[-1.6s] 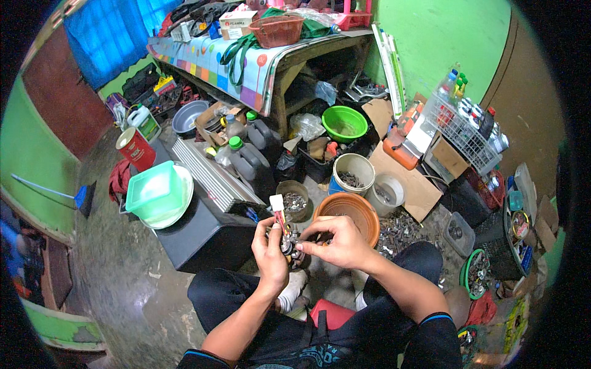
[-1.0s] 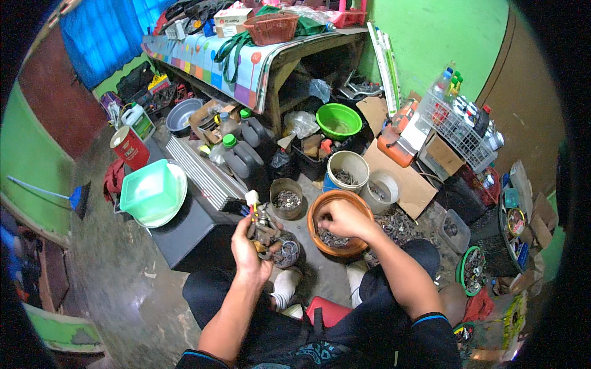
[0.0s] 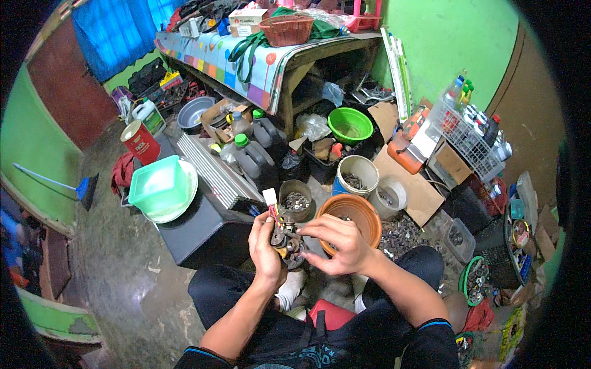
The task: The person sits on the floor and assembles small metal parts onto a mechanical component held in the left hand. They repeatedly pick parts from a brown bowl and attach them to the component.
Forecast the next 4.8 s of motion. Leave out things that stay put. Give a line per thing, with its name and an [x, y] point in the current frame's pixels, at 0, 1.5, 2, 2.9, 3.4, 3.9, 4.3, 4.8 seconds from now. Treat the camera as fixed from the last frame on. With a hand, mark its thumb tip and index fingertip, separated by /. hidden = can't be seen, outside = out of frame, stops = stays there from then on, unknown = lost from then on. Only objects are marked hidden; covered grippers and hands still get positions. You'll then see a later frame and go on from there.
handful of scrap metal parts: [286, 244] [289, 242] [291, 244] [257, 228] [262, 233] [283, 241] [292, 246] [292, 244]
white connector with red and yellow wires: [271, 200] [284, 213] [286, 216] [244, 208] [249, 210] [277, 200] [284, 202] [289, 208]
small gray metal piece: hidden hidden hidden [323, 211] [319, 182] hidden hidden hidden
left hand: [268, 219]/[276, 211] [277, 225]/[297, 223] [283, 227]/[297, 222] [243, 218]/[255, 210] [248, 221]/[262, 214] [270, 219]/[285, 215] [274, 220]/[287, 215] [280, 222]/[294, 221]
right hand: [308, 251]/[306, 231] [359, 207]/[357, 198] [314, 255]/[308, 239] [327, 223]/[322, 214] [315, 194]/[314, 182] [312, 246]/[311, 224] [306, 255]/[307, 235] [312, 240]/[309, 228]

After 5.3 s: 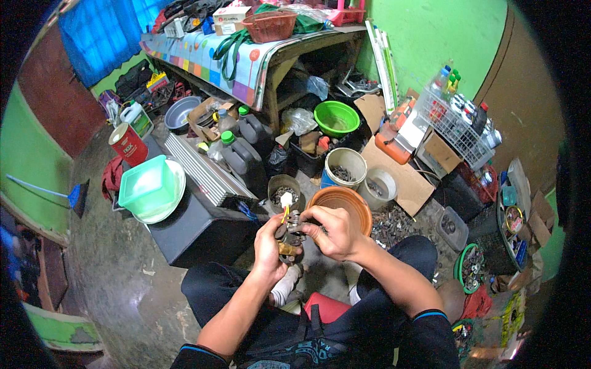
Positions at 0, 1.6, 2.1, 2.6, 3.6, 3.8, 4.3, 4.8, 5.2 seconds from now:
handful of scrap metal parts: [290, 241] [288, 241] [276, 239] [283, 241] [293, 245] [293, 245] [291, 243] stops
white connector with red and yellow wires: [286, 203] [283, 196] [273, 195] [282, 196] [285, 201] [285, 200] [277, 201] stops
thick silver bolt: [295, 220] [295, 222] [343, 170] hidden hidden hidden hidden hidden hidden
left hand: [279, 217]/[291, 215] [276, 216]/[288, 209] [266, 214]/[282, 209] [273, 211]/[290, 212] [285, 215]/[289, 216] stops
right hand: [305, 226]/[309, 222] [294, 239]/[303, 242] [342, 185]/[346, 198] [352, 195]/[362, 195] [298, 237]/[301, 223] stops

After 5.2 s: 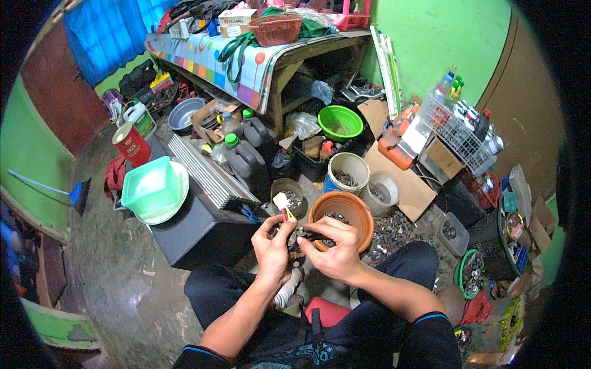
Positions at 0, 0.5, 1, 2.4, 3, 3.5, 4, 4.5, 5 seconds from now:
handful of scrap metal parts: [293, 244] [294, 252] [294, 254] [295, 249] [294, 252] [308, 252] [288, 228] [267, 227] [246, 222]
white connector with red and yellow wires: [282, 204] [295, 211] [303, 216] [296, 211] [298, 217] [298, 225] [298, 234] [298, 243] [298, 243]
left hand: [291, 219]/[289, 216] [293, 223]/[298, 223] [295, 225]/[304, 227] [291, 225]/[303, 226] [288, 227]/[306, 226] [310, 222]/[319, 224] [274, 205]/[292, 212] [253, 205]/[269, 208] [230, 208]/[248, 205]
right hand: [303, 239]/[305, 226] [308, 245]/[306, 228] [310, 246]/[303, 230] [320, 243]/[314, 228] [320, 245]/[314, 235] [323, 237]/[320, 226] [354, 208]/[361, 208] [348, 217]/[346, 205] [300, 283]/[298, 279]

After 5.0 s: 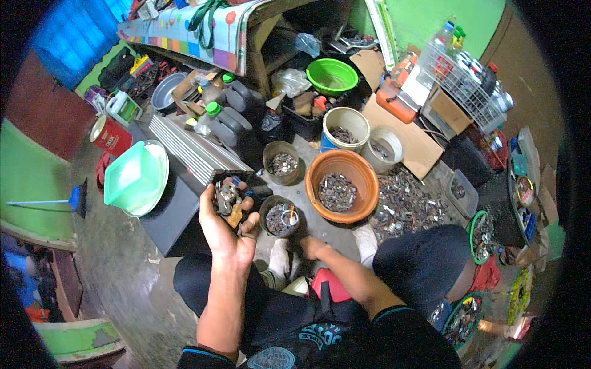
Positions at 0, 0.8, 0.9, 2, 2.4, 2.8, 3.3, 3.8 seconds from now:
handful of scrap metal parts: [230, 201] [271, 190] [283, 181] [356, 195] [368, 191] [368, 168] [333, 170] [314, 168]
left hand: [209, 187]/[229, 182] [250, 166]/[273, 164] [270, 157]/[291, 156] [364, 174]/[368, 180] [373, 168]/[376, 170] [365, 140]/[384, 147] [319, 141]/[345, 138] [298, 144]/[321, 143]
right hand: [306, 252]/[304, 247] [326, 232]/[327, 230] [337, 225]/[337, 223] [447, 333]/[449, 335] [457, 308]/[459, 307] [483, 168]/[485, 161] [367, 174]/[363, 152] [340, 158]/[344, 149]

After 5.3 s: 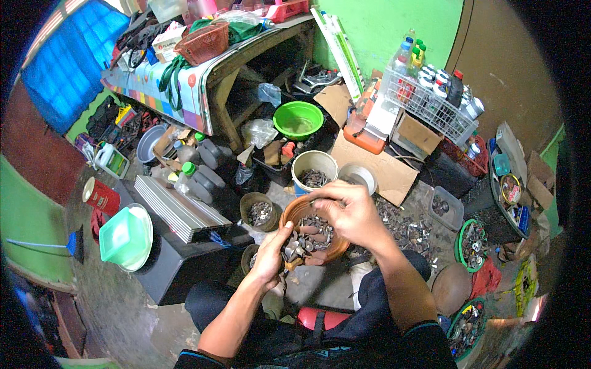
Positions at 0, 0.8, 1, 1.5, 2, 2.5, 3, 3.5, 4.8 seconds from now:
handful of scrap metal parts: [297, 249] [204, 231] [215, 228] [243, 232] [262, 237] [267, 240] [250, 238] [218, 233] [226, 233]
short rusty bolt: hidden hidden hidden hidden hidden [275, 227] [302, 205] hidden hidden
left hand: [287, 220]/[312, 229] [184, 222]/[200, 206] [192, 219]/[211, 205] [221, 213]/[242, 210] [248, 216]/[267, 218] [250, 220]/[269, 222] [233, 219]/[248, 220] [204, 220]/[219, 215] [209, 225]/[222, 214]
right hand: [319, 206]/[312, 200] [290, 229]/[284, 222] [271, 216]/[267, 203] [289, 213]/[287, 205] [284, 227]/[279, 211] [275, 229]/[272, 217] [301, 192]/[297, 186] [284, 223]/[282, 218] [242, 241]/[237, 224]

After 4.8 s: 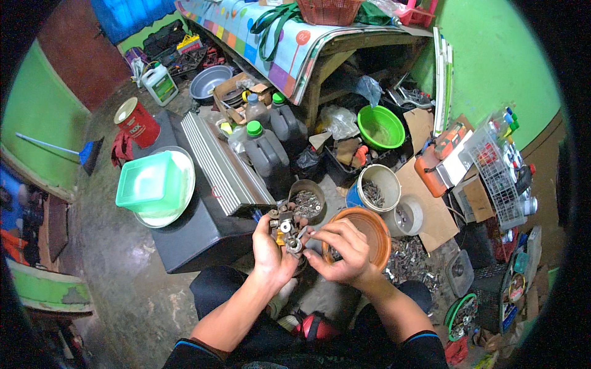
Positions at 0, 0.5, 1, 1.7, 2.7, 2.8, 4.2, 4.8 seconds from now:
handful of scrap metal parts: [287, 231] [283, 223] [262, 219] [298, 214] [306, 217] stops
left hand: [270, 213]/[292, 208] [263, 213]/[283, 208] [245, 210]/[261, 203] [273, 204]/[289, 202] [288, 210]/[298, 210] [287, 210]/[297, 210] [286, 206]/[294, 201] [298, 213]/[295, 204]
right hand: [310, 251]/[316, 234] [302, 255]/[307, 249] [320, 226]/[330, 220] [315, 235]/[324, 213] [334, 215]/[333, 209] [341, 210]/[339, 204] [321, 232]/[330, 209] [328, 225]/[330, 220]

